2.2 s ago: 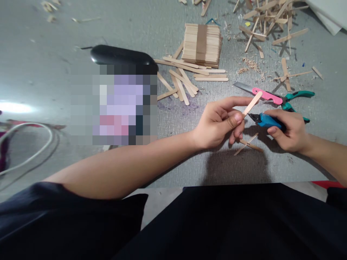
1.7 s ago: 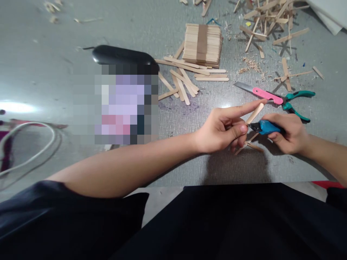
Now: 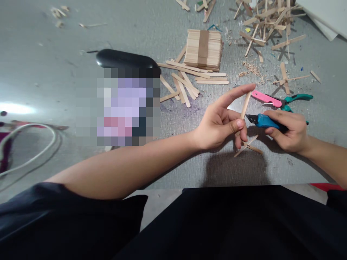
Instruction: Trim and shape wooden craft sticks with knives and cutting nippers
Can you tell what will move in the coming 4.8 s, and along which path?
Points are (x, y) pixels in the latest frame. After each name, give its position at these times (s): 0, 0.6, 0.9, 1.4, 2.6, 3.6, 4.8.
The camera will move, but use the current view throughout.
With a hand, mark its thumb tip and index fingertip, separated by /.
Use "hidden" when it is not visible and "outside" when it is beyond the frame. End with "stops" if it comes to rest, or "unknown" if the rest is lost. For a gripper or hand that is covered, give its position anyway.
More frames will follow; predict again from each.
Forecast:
wooden craft stick: (243, 115) (245, 122) (245, 115) (244, 116) (242, 116) (240, 112) (240, 111)
blue-handled cutting nippers: (264, 121) (265, 126) (264, 122) (265, 122) (265, 122) (278, 114) (268, 119)
left hand: (250, 125)/(256, 88) (253, 132)/(261, 100) (253, 127)/(257, 91) (250, 126)/(253, 90) (246, 124)/(255, 90) (244, 120)/(249, 86) (245, 118)/(249, 83)
right hand: (262, 132)/(256, 120) (262, 135)/(255, 123) (261, 131)/(257, 118) (261, 132)/(257, 120) (261, 133)/(256, 121) (272, 130)/(268, 107) (266, 128)/(261, 116)

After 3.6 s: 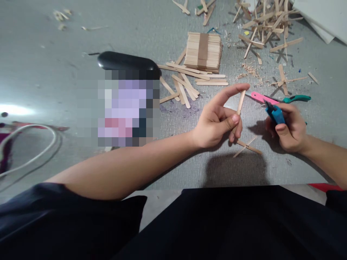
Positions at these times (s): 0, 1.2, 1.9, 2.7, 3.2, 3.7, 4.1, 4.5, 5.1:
blue-handled cutting nippers: (277, 114) (266, 120) (263, 122) (263, 123) (262, 123) (259, 124) stops
right hand: (271, 130)/(267, 108) (265, 129)/(259, 116) (263, 131)/(256, 120) (263, 131)/(256, 120) (262, 130)/(256, 120) (260, 131)/(254, 122) (258, 132)/(252, 123) stops

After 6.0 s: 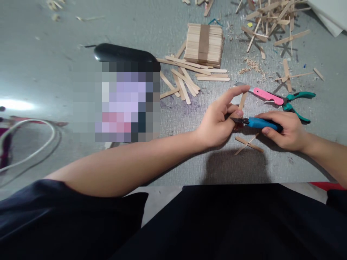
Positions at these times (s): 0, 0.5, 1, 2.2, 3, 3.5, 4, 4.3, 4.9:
wooden craft stick: (240, 109) (241, 107) (240, 109) (244, 112) (242, 112) (245, 121) (246, 124) (247, 124) (245, 120)
blue-handled cutting nippers: (259, 123) (266, 118) (267, 118) (269, 120) (268, 120) (266, 126) (267, 128) (268, 129) (272, 127)
left hand: (241, 114)/(252, 89) (243, 116)/(249, 85) (242, 122)/(247, 82) (246, 124)/(253, 86) (243, 123)/(254, 86) (247, 135)/(265, 104) (248, 138)/(266, 109) (248, 140)/(267, 106) (246, 138)/(265, 96)
right hand: (258, 132)/(252, 122) (265, 126)/(259, 117) (266, 126)/(260, 117) (267, 128)/(262, 121) (267, 127)/(258, 122) (267, 135)/(255, 128) (267, 138)/(255, 126) (269, 138)/(256, 128) (272, 136)/(260, 127)

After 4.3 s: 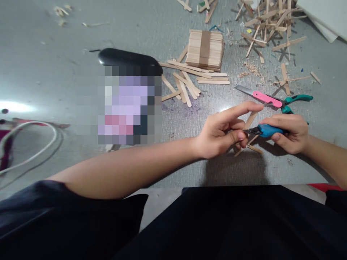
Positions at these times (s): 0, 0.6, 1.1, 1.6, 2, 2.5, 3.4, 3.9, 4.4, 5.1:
left hand: (247, 142)/(266, 108) (246, 139)/(263, 99) (246, 141)/(265, 102) (248, 141)/(267, 103) (247, 139)/(265, 103) (247, 139)/(265, 105) (251, 141)/(266, 108) (250, 139)/(264, 103) (250, 139)/(264, 106) (250, 133)/(260, 101)

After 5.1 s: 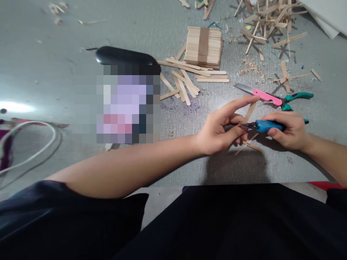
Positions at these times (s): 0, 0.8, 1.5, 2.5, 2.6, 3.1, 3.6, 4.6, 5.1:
left hand: (249, 131)/(260, 100) (252, 131)/(263, 105) (252, 137)/(264, 111) (250, 135)/(263, 111) (250, 136)/(263, 111) (252, 135)/(262, 114) (252, 137)/(263, 116) stops

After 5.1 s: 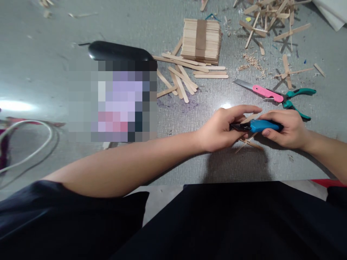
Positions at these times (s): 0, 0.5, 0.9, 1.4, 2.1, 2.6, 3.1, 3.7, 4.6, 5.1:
wooden craft stick: (246, 120) (246, 120) (246, 120) (245, 121) (245, 122) (240, 120) (240, 113) (244, 108) (243, 110) (246, 121)
blue-handled cutting nippers: (259, 126) (259, 126) (258, 126) (258, 126) (257, 127) (260, 125) (265, 120) (270, 114) (267, 118) (266, 124)
left hand: (251, 137)/(263, 114) (252, 137)/(262, 114) (249, 136)/(262, 113) (246, 137)/(263, 114) (247, 137)/(262, 114) (248, 128)/(259, 110) (241, 120)/(255, 93) (249, 122)/(252, 87) (248, 123)/(255, 80) (252, 135)/(264, 102)
right hand: (258, 134)/(253, 124) (258, 134)/(253, 124) (258, 134)/(252, 124) (257, 136)/(252, 124) (257, 136)/(252, 125) (258, 133)/(255, 126) (262, 128)/(259, 122) (268, 120)/(264, 118) (266, 125)/(260, 123) (264, 133)/(257, 126)

